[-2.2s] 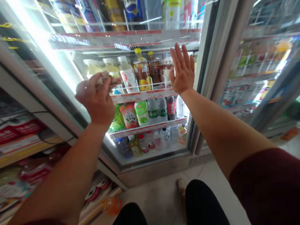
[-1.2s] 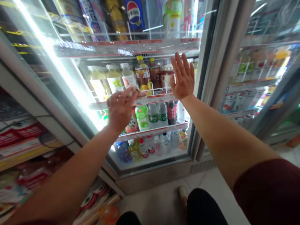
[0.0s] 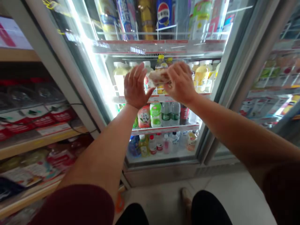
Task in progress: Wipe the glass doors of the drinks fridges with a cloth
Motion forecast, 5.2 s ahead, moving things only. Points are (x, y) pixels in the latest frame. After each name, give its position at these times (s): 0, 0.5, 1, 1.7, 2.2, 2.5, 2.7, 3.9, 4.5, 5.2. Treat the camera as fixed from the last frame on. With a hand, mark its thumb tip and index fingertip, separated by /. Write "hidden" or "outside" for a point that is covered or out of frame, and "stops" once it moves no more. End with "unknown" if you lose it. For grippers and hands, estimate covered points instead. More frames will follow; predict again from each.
beige patterned cloth: (159, 77) (164, 101) (166, 78) (159, 96) (187, 98) (190, 71) (163, 105) (159, 102) (182, 97) (179, 89)
left hand: (155, 89)/(146, 73) (149, 86)/(148, 67) (146, 83)/(141, 65) (146, 83)/(141, 66) (145, 84)/(141, 65) (147, 85)/(140, 65) (146, 84)/(141, 65) (147, 83)/(141, 65) (147, 83)/(140, 65) (147, 84)/(143, 64)
right hand: (167, 81)/(161, 74) (167, 103)/(161, 104) (166, 88)/(156, 84) (160, 102)/(151, 98) (184, 99)/(179, 93) (187, 81)/(182, 72) (165, 105)/(156, 103) (160, 105)/(152, 102) (184, 100)/(177, 96) (179, 96)/(172, 91)

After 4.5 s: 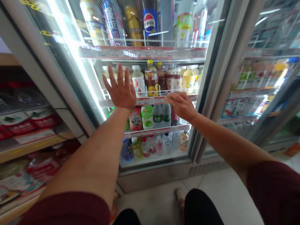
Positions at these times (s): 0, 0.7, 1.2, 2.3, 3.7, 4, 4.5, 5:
beige patterned cloth: (170, 99) (167, 91) (188, 88) (183, 89) (149, 94) (159, 107) (151, 99) (160, 95)
right hand: (172, 101)/(165, 97) (167, 98)/(160, 93) (187, 90)/(185, 83) (181, 96)/(176, 90) (150, 101)/(142, 98) (161, 110)/(153, 108) (151, 102)/(144, 100) (162, 101)/(155, 97)

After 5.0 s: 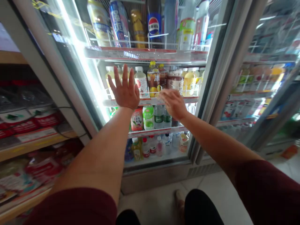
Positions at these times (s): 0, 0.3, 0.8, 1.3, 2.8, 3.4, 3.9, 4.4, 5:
beige patterned cloth: (163, 96) (177, 107) (152, 107) (144, 99) (176, 86) (165, 111) (190, 102) (163, 87) (144, 63)
right hand: (165, 101)/(158, 97) (178, 106)/(172, 101) (153, 109)/(147, 106) (143, 105)/(137, 104) (176, 94)/(170, 87) (166, 110)/(160, 107) (189, 100)/(187, 94) (166, 89)/(158, 82) (143, 74)/(137, 66)

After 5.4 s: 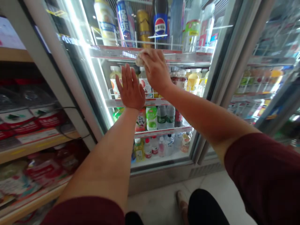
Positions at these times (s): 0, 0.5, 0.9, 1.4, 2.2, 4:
beige patterned cloth: (142, 59) (166, 92) (167, 77) (186, 75) (201, 53) (145, 65)
left hand: (142, 85)/(133, 69) (144, 85)/(136, 67) (143, 85)/(133, 69) (143, 84)/(132, 68) (143, 85)/(133, 68) (144, 67)/(144, 60)
right hand: (144, 66)/(137, 62) (166, 97)/(159, 95) (169, 85)/(160, 79) (186, 82)/(179, 76) (198, 62)/(197, 53) (183, 79)/(180, 63)

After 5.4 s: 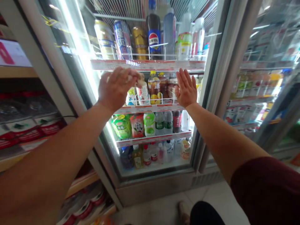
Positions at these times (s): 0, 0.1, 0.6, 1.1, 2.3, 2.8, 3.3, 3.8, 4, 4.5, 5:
beige patterned cloth: (135, 78) (126, 68) (126, 84) (136, 106) (129, 80) (122, 64) (137, 65) (139, 98) (131, 92) (121, 96) (109, 85)
left hand: (132, 87)/(137, 81) (128, 83)/(130, 73) (132, 102)/(131, 86) (133, 113)/(139, 102) (130, 95)/(132, 80) (131, 87)/(127, 69) (143, 83)/(142, 67) (138, 106)/(144, 96) (130, 103)/(137, 93) (123, 110)/(129, 98) (117, 102)/(114, 87)

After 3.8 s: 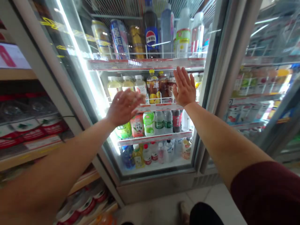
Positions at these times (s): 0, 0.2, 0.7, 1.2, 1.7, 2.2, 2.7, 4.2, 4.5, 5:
beige patterned cloth: (137, 98) (128, 91) (118, 95) (106, 85) (122, 81) (135, 79) (129, 74) (130, 85) (128, 82) (129, 85)
left hand: (135, 106)/(142, 96) (127, 103)/(134, 93) (121, 110)/(126, 98) (114, 102)/(111, 87) (125, 94)/(122, 80) (137, 88)/(131, 71) (129, 73)/(129, 70) (118, 71)/(116, 66) (122, 74)/(117, 64) (128, 80)/(122, 66)

